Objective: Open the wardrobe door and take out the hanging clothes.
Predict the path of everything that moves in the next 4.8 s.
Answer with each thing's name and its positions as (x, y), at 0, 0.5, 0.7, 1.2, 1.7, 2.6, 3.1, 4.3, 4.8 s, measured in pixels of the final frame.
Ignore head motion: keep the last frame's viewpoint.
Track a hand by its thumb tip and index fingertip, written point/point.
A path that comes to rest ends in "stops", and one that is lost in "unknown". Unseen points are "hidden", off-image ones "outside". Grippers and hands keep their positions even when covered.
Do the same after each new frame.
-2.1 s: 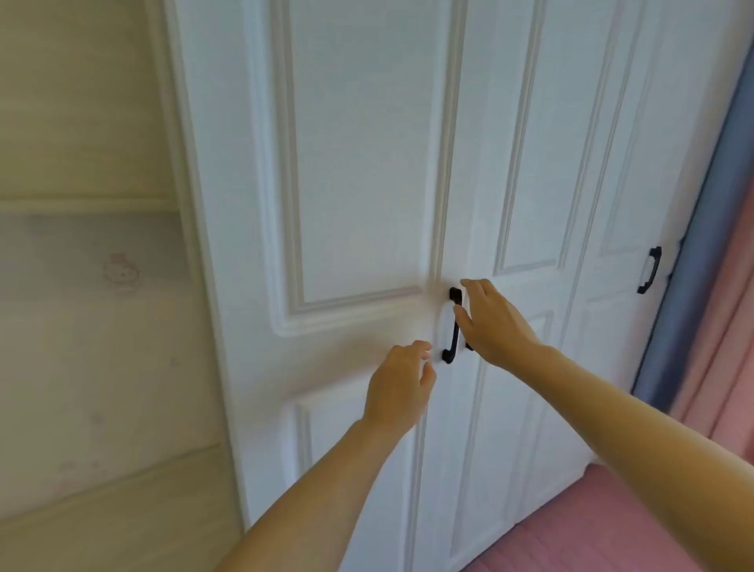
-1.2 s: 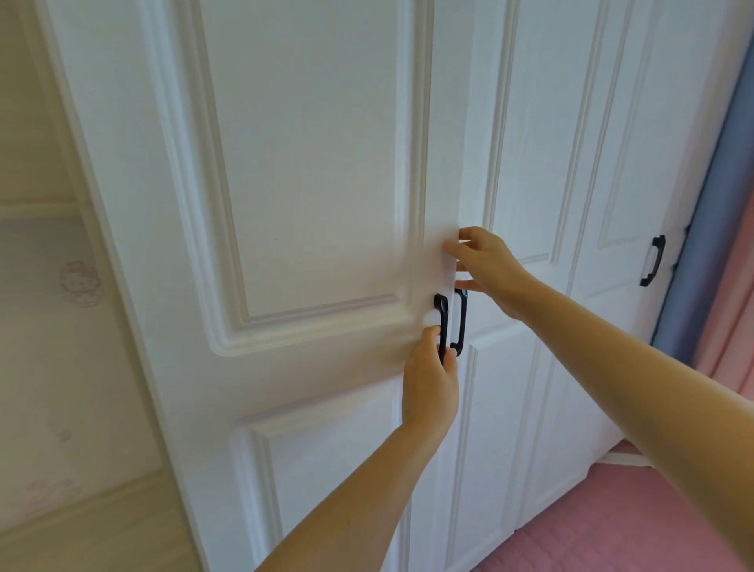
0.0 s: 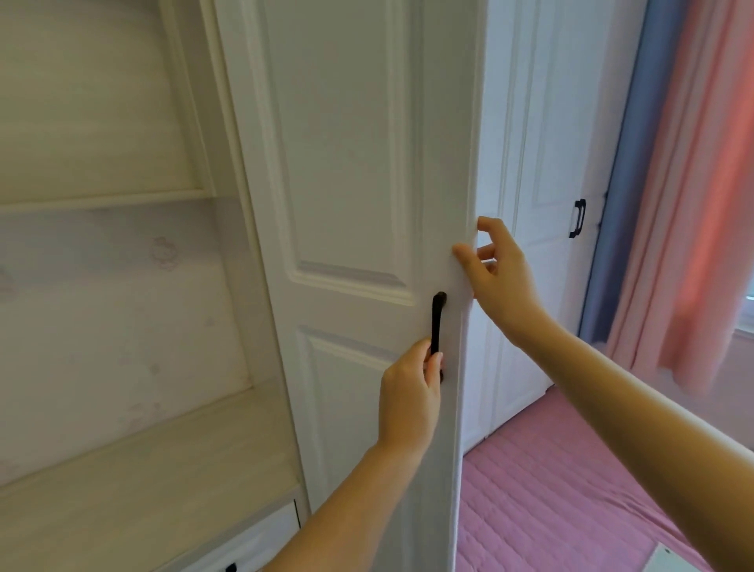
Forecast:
white panelled wardrobe door: (359, 295) (337, 314) (318, 320) (279, 328) (264, 331) (115, 293) stops
camouflage jacket and white garment on hangers: hidden hidden hidden (319, 407) (319, 407) (319, 407) (319, 407) (344, 357) (346, 353)
left hand: (438, 352)/(442, 349) (397, 395)/(375, 377) (376, 411)/(342, 386) (318, 432)/(292, 406) (325, 428)/(291, 384) (376, 323)/(368, 303) (328, 299)/(321, 292) (329, 257)/(328, 259) (331, 248)/(333, 243)
right hand: (458, 241)/(467, 222) (398, 300)/(397, 251) (359, 318)/(353, 260) (292, 338)/(294, 267) (380, 329)/(368, 282) (412, 307)/(405, 285) (344, 278)/(340, 267) (353, 263)/(354, 257) (347, 258)/(343, 255)

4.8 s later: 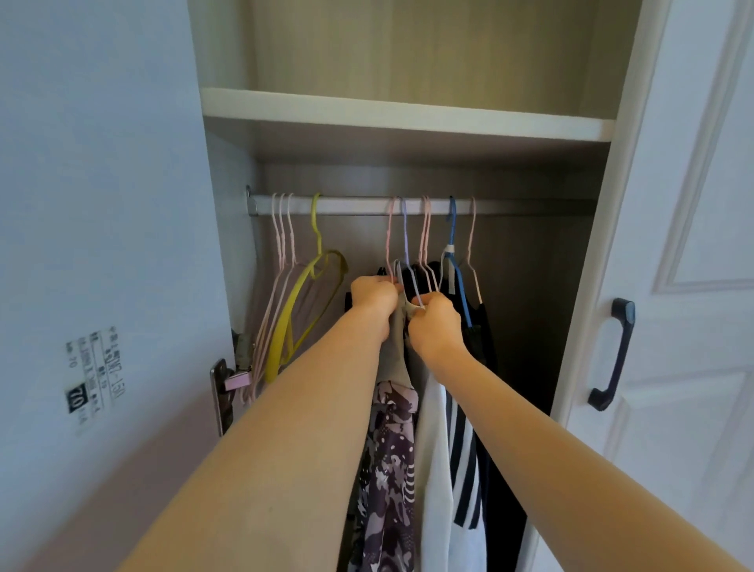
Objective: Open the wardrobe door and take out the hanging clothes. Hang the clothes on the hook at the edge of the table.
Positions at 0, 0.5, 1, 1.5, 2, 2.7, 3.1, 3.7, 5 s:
camouflage jacket and white garment on hangers: (398, 460) (400, 447) (423, 498) outside outside hidden hidden hidden hidden
left hand: (397, 292)/(403, 283) (384, 270)/(390, 260) (407, 328)/(410, 312) (481, 489)/(492, 466) unknown
right hand: (419, 316)/(413, 309) (439, 293)/(432, 279) (462, 353)/(454, 333) outside unknown

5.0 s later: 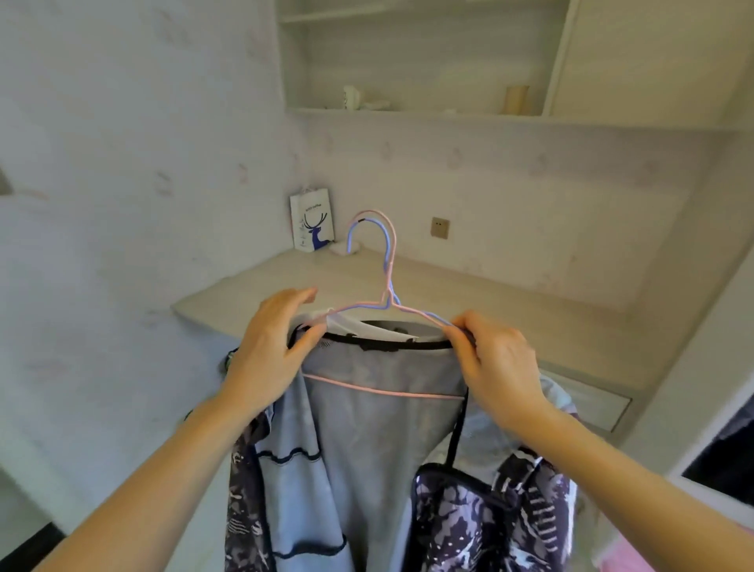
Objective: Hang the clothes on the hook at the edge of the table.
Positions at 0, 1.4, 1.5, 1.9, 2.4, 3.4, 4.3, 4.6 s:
camouflage jacket and white garment on hangers: (389, 466) (318, 289) (319, 282) (311, 262) (309, 266) (308, 291) (304, 301) (303, 300)
left hand: (324, 322)/(317, 292) (278, 228)/(283, 224) (280, 224)/(286, 221) (276, 209)/(280, 210) (278, 218)/(279, 221) (280, 248)/(279, 251) (273, 271)/(265, 270) (281, 266)/(277, 267)
right hand: (449, 324)/(454, 339) (343, 222)/(345, 227) (342, 219)/(344, 224) (331, 204)/(331, 209) (326, 216)/(326, 216) (316, 243)/(317, 244) (322, 259)/(322, 256) (319, 263)/(322, 265)

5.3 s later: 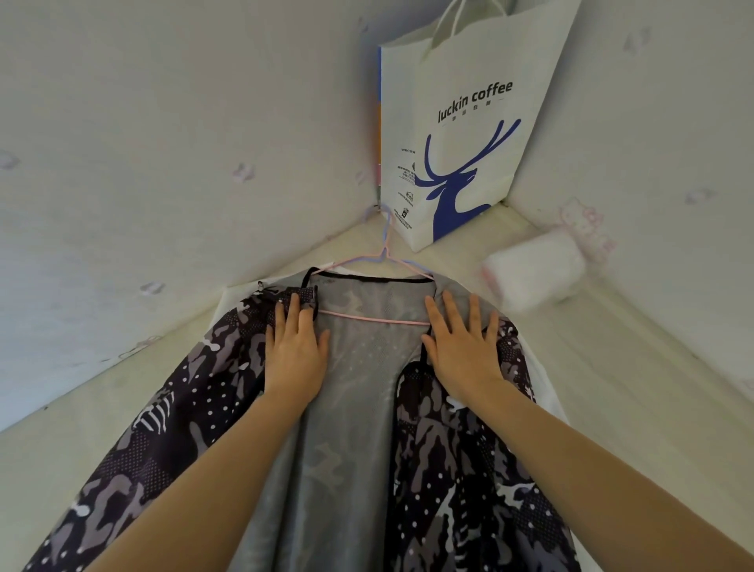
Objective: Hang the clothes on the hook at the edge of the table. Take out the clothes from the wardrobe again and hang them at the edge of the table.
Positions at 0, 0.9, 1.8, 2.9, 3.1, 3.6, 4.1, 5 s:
camouflage jacket and white garment on hangers: (348, 442) (342, 547) (342, 547) hidden hidden hidden hidden hidden
left hand: (322, 330)/(309, 309) outside/(335, 529) outside unknown
right hand: (425, 333)/(433, 296) outside unknown

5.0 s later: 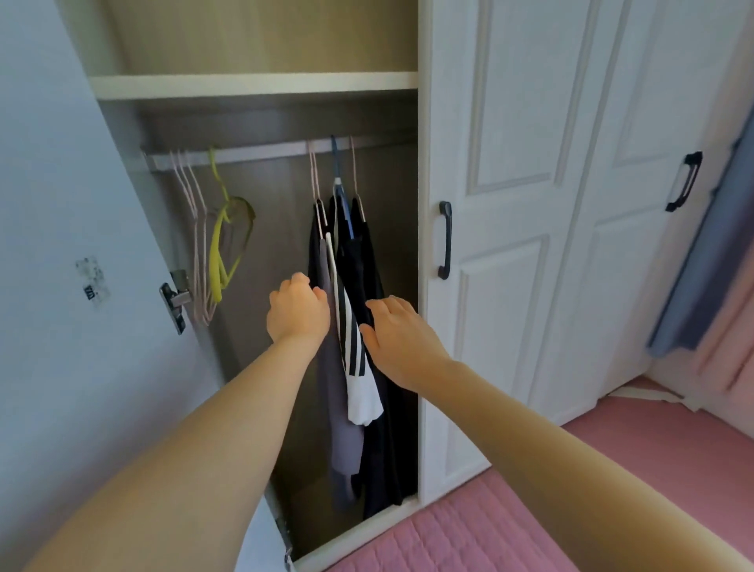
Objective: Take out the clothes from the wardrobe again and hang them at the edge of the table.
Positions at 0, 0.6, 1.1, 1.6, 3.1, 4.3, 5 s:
grey printed sweatshirt and striped top on hangers: (345, 360) (345, 360) (335, 348) (336, 338) (378, 471) outside outside
left hand: (312, 285)/(305, 280) (324, 264)/(313, 271) (322, 241)/(315, 251) (310, 229)/(314, 222) (334, 329)/(348, 330) outside unknown
right hand: (364, 323)/(366, 304) (336, 269)/(338, 247) (325, 259)/(337, 247) (327, 254)/(333, 238) (388, 391)/(384, 354) outside unknown

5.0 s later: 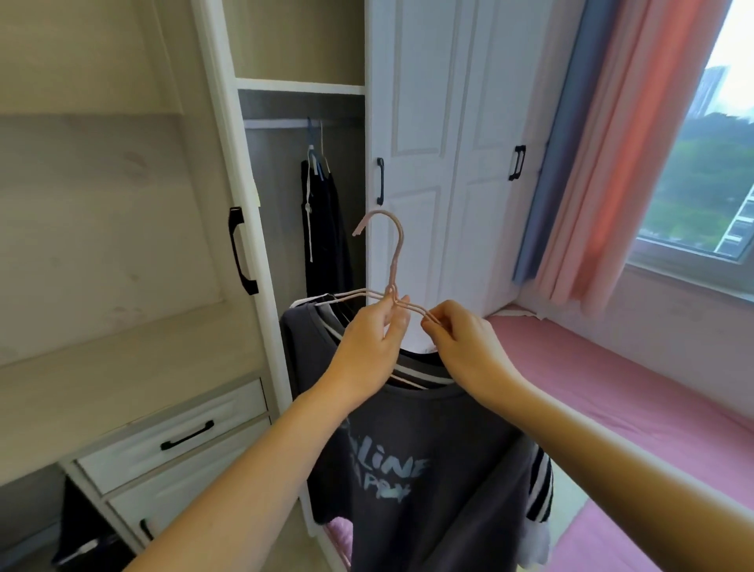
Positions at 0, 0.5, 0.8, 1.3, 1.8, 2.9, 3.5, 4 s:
grey printed sweatshirt and striped top on hangers: (412, 466) outside outside outside hidden hidden hidden outside
left hand: (407, 306)/(408, 287) (365, 384)/(366, 360) (305, 490)/(275, 427) outside unknown
right hand: (428, 314)/(427, 325) (477, 379)/(474, 394) (449, 430)/(451, 453) outside unknown

